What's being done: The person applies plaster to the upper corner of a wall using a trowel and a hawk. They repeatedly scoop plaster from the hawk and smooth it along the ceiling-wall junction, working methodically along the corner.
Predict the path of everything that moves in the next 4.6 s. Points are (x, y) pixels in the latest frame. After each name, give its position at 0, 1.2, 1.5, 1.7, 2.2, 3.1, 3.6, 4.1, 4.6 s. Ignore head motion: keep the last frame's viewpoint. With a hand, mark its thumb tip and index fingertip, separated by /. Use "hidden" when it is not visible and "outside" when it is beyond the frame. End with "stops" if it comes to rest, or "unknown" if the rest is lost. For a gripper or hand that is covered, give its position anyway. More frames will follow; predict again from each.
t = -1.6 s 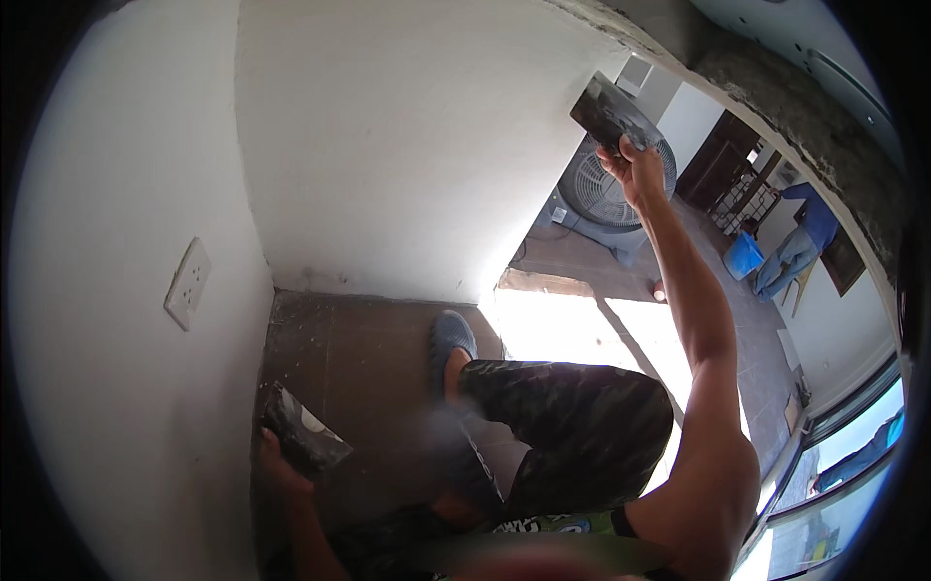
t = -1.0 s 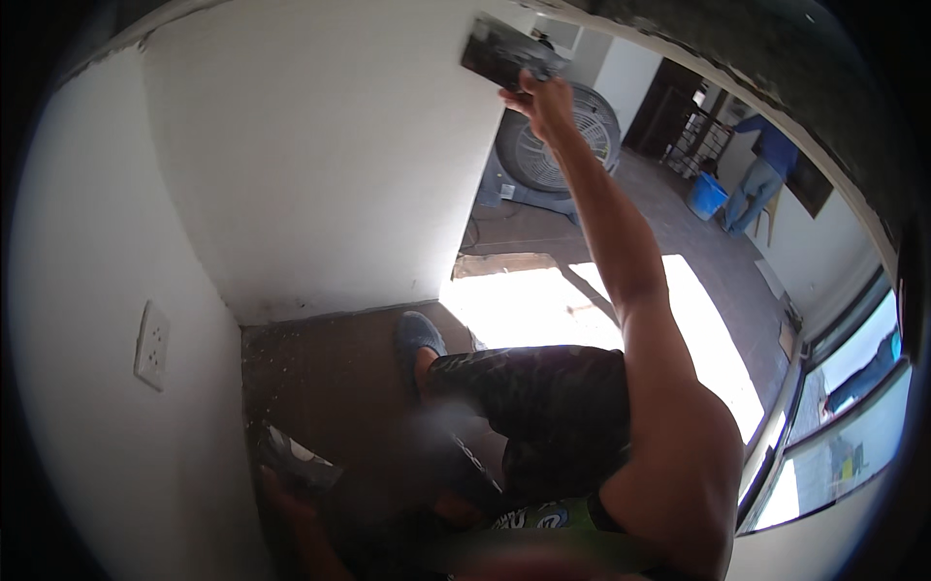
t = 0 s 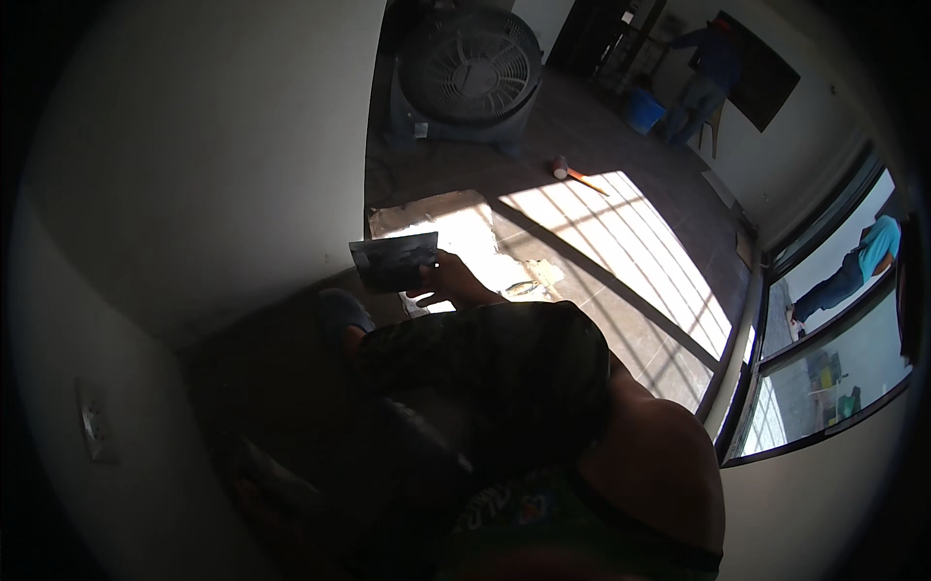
rectangular steel scraper blade: (394, 261) (450, 269) (451, 271) (460, 270) (449, 272) (324, 318) (332, 287) (254, 401) (233, 363)
rectangular steel plate with plaster: (279, 479) (298, 491) (298, 490) (296, 486) (290, 486) (290, 336) (227, 420) (229, 438) (201, 478)
left hand: (242, 484)/(240, 468) (273, 500)/(272, 492) (276, 499)/(268, 493) (264, 498)/(272, 489) (255, 499)/(267, 486) (266, 357)/(270, 338) (197, 448)/(199, 435) (202, 450)/(195, 437) (189, 498)/(175, 477)
right hand: (422, 267)/(415, 264) (467, 274)/(456, 271) (467, 272)/(461, 273) (472, 278)/(460, 264) (464, 274)/(456, 272) (350, 321)/(298, 317) (348, 299)/(336, 294) (307, 395)/(257, 415) (222, 349)/(215, 349)

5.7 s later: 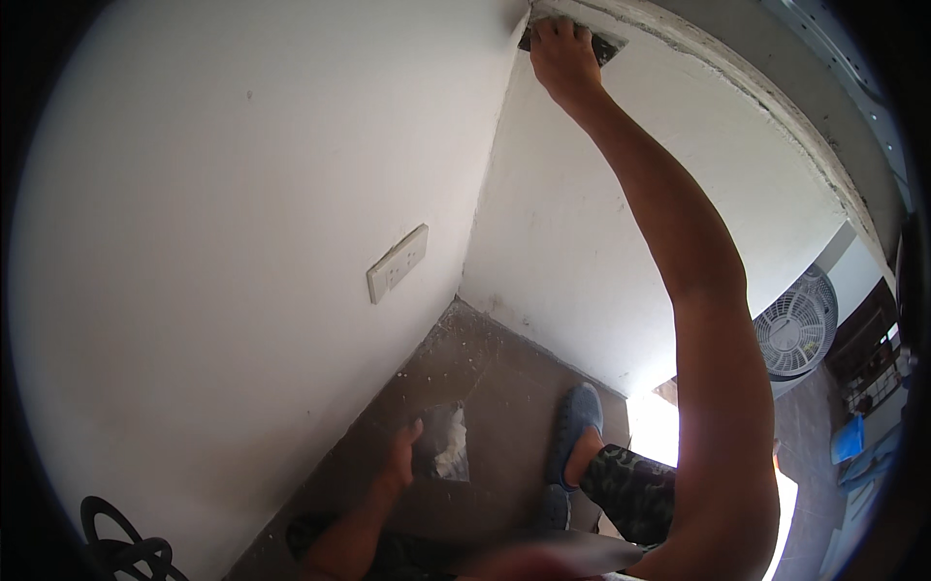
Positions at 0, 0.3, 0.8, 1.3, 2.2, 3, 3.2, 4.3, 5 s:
rectangular steel scraper blade: (572, 38) (577, 34) (577, 22) (570, 46) (571, 56) (472, 295) (448, 447) (720, 407) (650, 509)
rectangular steel plate with plaster: (442, 442) (439, 437) (444, 439) (441, 438) (444, 435) (419, 417) (429, 391) (451, 418) (395, 427)
left hand: (415, 421)/(428, 424) (413, 418)/(426, 421) (422, 419)/(433, 421) (417, 419)/(430, 421) (421, 419)/(433, 419) (393, 406)/(413, 398) (428, 438)/(419, 413) (437, 409)/(455, 396) (405, 434)/(397, 420)
right hand: (545, 55)/(548, 42) (553, 37)/(556, 22) (553, 33)/(551, 19) (540, 53)/(547, 38) (544, 73)/(545, 58) (522, 298)/(518, 263) (446, 477)/(422, 459) (734, 403)/(729, 394) (666, 512)/(680, 505)

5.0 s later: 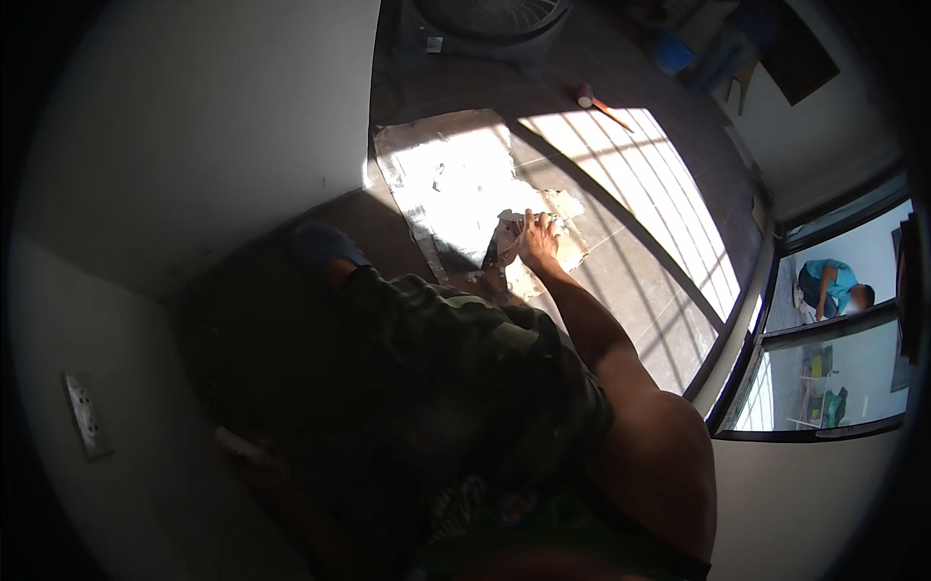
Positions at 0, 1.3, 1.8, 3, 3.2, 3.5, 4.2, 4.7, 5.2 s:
rectangular steel plate with plaster: (244, 446) (185, 332) (223, 353) (268, 398) (261, 403) (253, 401) (254, 411) (246, 408) (246, 411)
putty knife with handle: hidden (264, 276) (222, 252) hidden hidden hidden hidden hidden hidden
left hand: (252, 442)/(239, 439) (196, 376)/(195, 357) (214, 385)/(210, 366) (260, 409)/(256, 403) (252, 414)/(254, 410) (247, 412)/(253, 413) (245, 420)/(250, 416) (239, 414)/(250, 423) (237, 419)/(245, 418)
right hand: (521, 233)/(529, 214) (313, 273)/(307, 274) (282, 233)/(239, 250) unknown

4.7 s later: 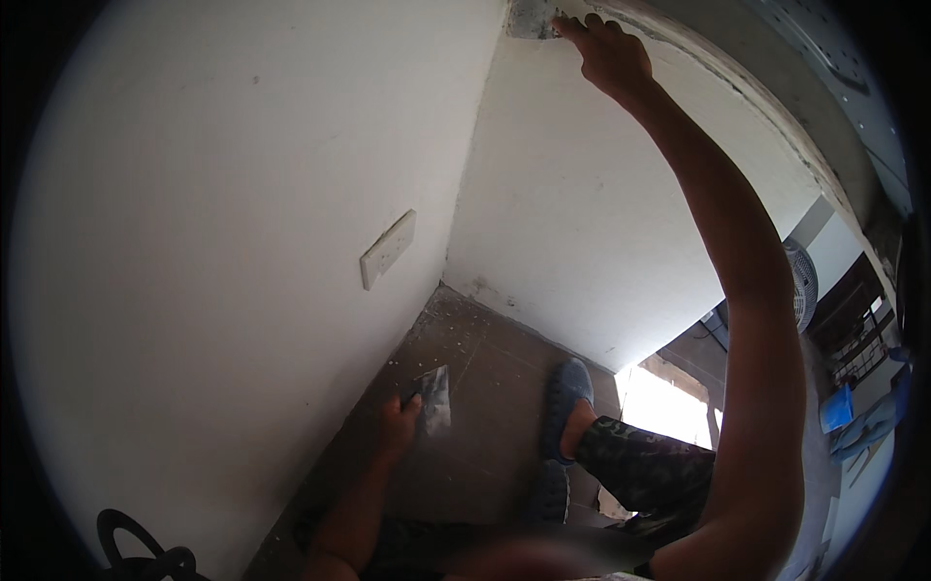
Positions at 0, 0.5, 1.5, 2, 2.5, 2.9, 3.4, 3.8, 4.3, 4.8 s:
putty knife with handle: (541, 22) (547, 16) (585, 57) (539, 13) (522, 59) (543, 18) (528, 24) (532, 38) (473, 12) (509, 32)
left hand: (420, 397)/(413, 409) (414, 397)/(414, 403) (417, 401)/(410, 411) (409, 400)/(404, 409) (411, 399)/(405, 412) (410, 399)/(409, 403) (406, 399)/(402, 406) (406, 400)/(401, 407) (403, 396)/(391, 394) (409, 396)/(395, 394)
right hand: (589, 49)/(560, 23) (595, 39)/(563, 13) (603, 104)/(600, 66) (503, 45)/(534, 23) (491, 99)/(516, 71) (514, 47)/(536, 30) (506, 52)/(508, 48) (531, 17)/(522, 27) (493, 3)/(485, 2) (511, 18)/(509, 23)

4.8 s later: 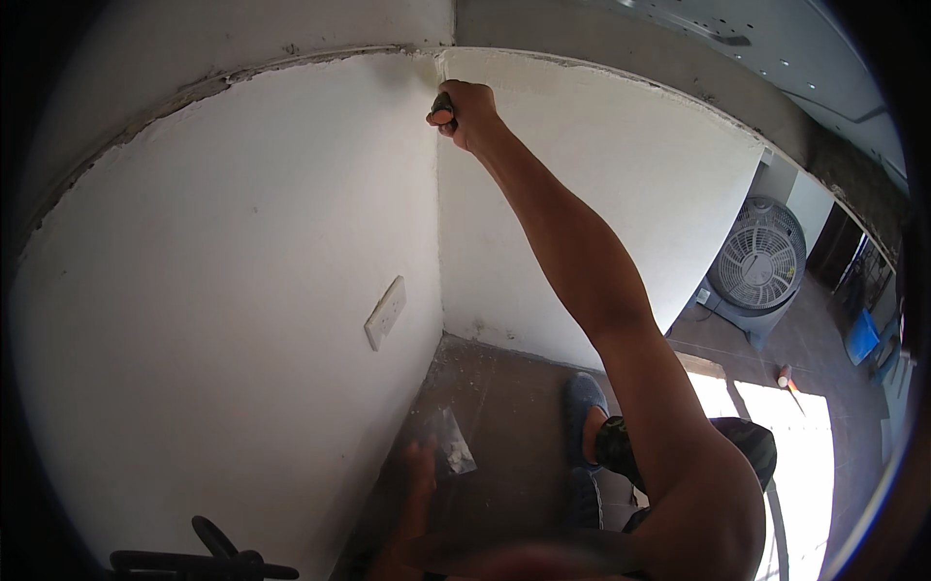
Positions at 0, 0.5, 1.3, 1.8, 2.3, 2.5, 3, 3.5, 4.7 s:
putty knife with handle: (442, 102) (453, 110) (445, 92) (454, 85) (458, 93) (449, 92) (445, 106) (444, 133) (425, 96)
right hand: (440, 89)/(440, 94) (461, 116)/(453, 107) (454, 122)/(456, 93) (450, 115)/(455, 88) (457, 119)/(457, 89) (448, 118)/(449, 90) (455, 134)/(456, 106) (462, 164)/(456, 139) (409, 84)/(413, 92)

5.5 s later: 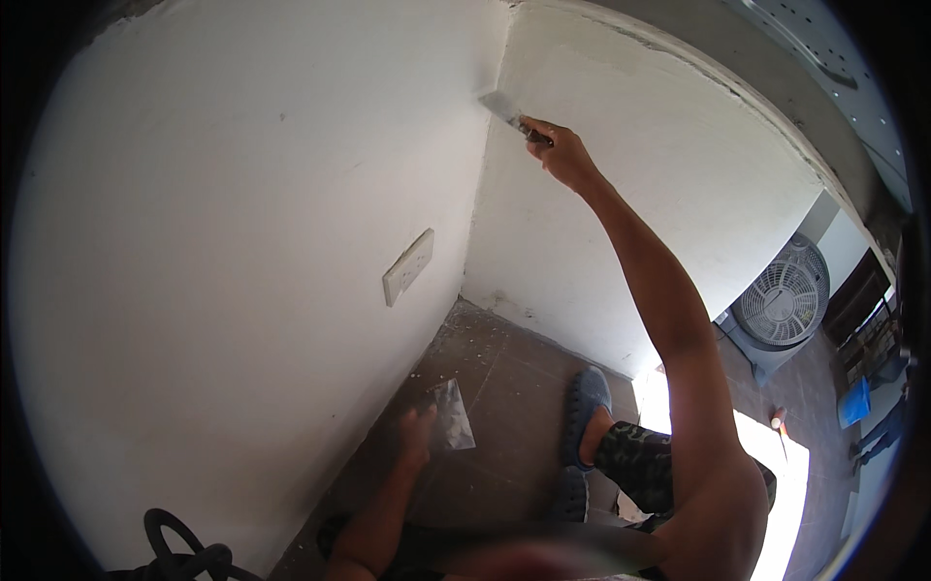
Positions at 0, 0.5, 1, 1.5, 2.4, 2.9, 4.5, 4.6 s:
putty knife with handle: (511, 115) (540, 38) (514, 127) (536, 36) (538, 56) (548, 47) (552, 41) (554, 37)
right hand: (529, 143)/(523, 117) (515, 70)/(528, 48) (493, 159)/(514, 135) (512, 73)/(531, 51) (572, 77)/(545, 54) (543, 73)/(546, 60) (570, 65)/(553, 41) (578, 62)/(559, 39)

